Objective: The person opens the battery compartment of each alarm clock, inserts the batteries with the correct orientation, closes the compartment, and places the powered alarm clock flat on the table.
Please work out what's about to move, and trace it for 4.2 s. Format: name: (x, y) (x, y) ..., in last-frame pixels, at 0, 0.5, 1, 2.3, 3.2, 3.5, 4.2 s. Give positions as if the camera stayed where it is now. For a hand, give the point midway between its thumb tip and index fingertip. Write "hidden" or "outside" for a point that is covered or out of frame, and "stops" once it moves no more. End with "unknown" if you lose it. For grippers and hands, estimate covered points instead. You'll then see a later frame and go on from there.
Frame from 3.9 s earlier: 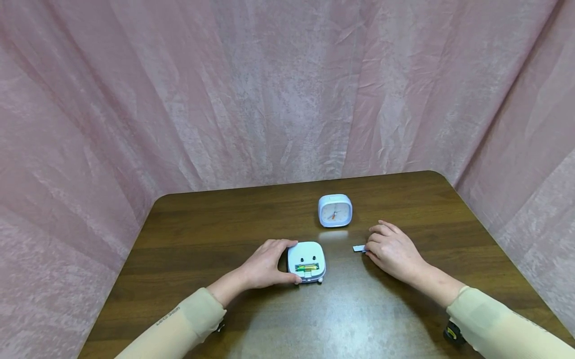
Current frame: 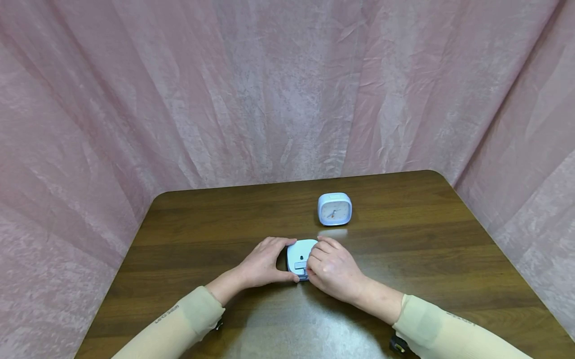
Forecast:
right hand: (308, 266) (309, 268) (308, 269) (305, 268) (312, 257) (314, 251) (315, 256)

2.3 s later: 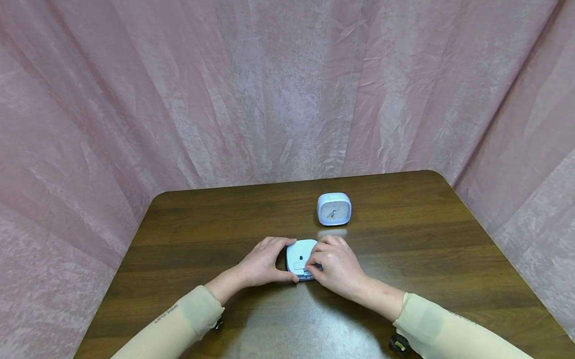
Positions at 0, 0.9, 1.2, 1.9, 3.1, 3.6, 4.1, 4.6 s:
light blue alarm clock: (303, 259) (305, 259) (305, 259) (306, 260) (305, 259) (305, 257) (306, 251) (306, 244)
small battery compartment cover: (302, 265) (306, 265) (306, 265) (306, 265) (306, 265) (306, 263) (306, 258) (307, 249)
left hand: (294, 258) (295, 258) (294, 258) (295, 258) (294, 258) (294, 255) (294, 250) (287, 239)
right hand: (304, 268) (311, 257) (314, 251) (315, 256) (309, 256) (309, 253) (308, 250) (309, 243)

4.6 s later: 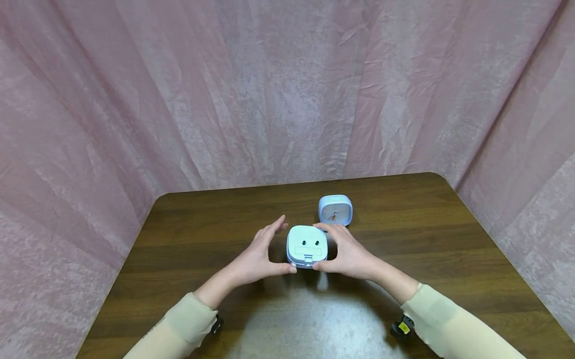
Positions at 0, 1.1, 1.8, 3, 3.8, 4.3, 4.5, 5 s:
light blue alarm clock: (307, 246) (303, 232) (301, 232) (304, 237) stops
small battery compartment cover: (308, 251) (308, 237) (308, 238) hidden hidden hidden hidden hidden
right hand: (310, 245) (307, 233) (306, 235) (314, 228) (306, 239) stops

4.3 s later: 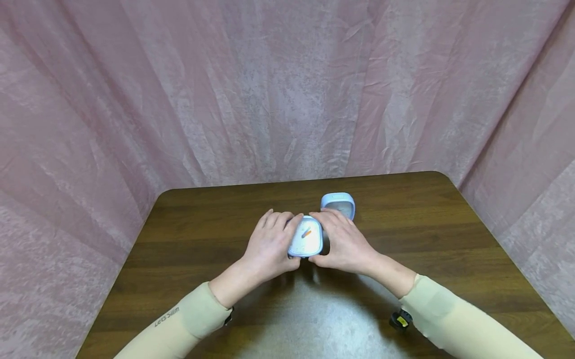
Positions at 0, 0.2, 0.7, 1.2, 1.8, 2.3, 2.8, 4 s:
light blue alarm clock: (306, 236) (307, 236) (306, 234) (303, 235) (299, 233) (289, 223) (285, 212) (283, 213)
left hand: (296, 235) (299, 235) (287, 231) (286, 235) (281, 233) (274, 224) (270, 212) (268, 215)
right hand: (308, 236) (309, 235) (310, 234) (308, 234) (312, 228) (301, 222) (296, 208) (293, 208)

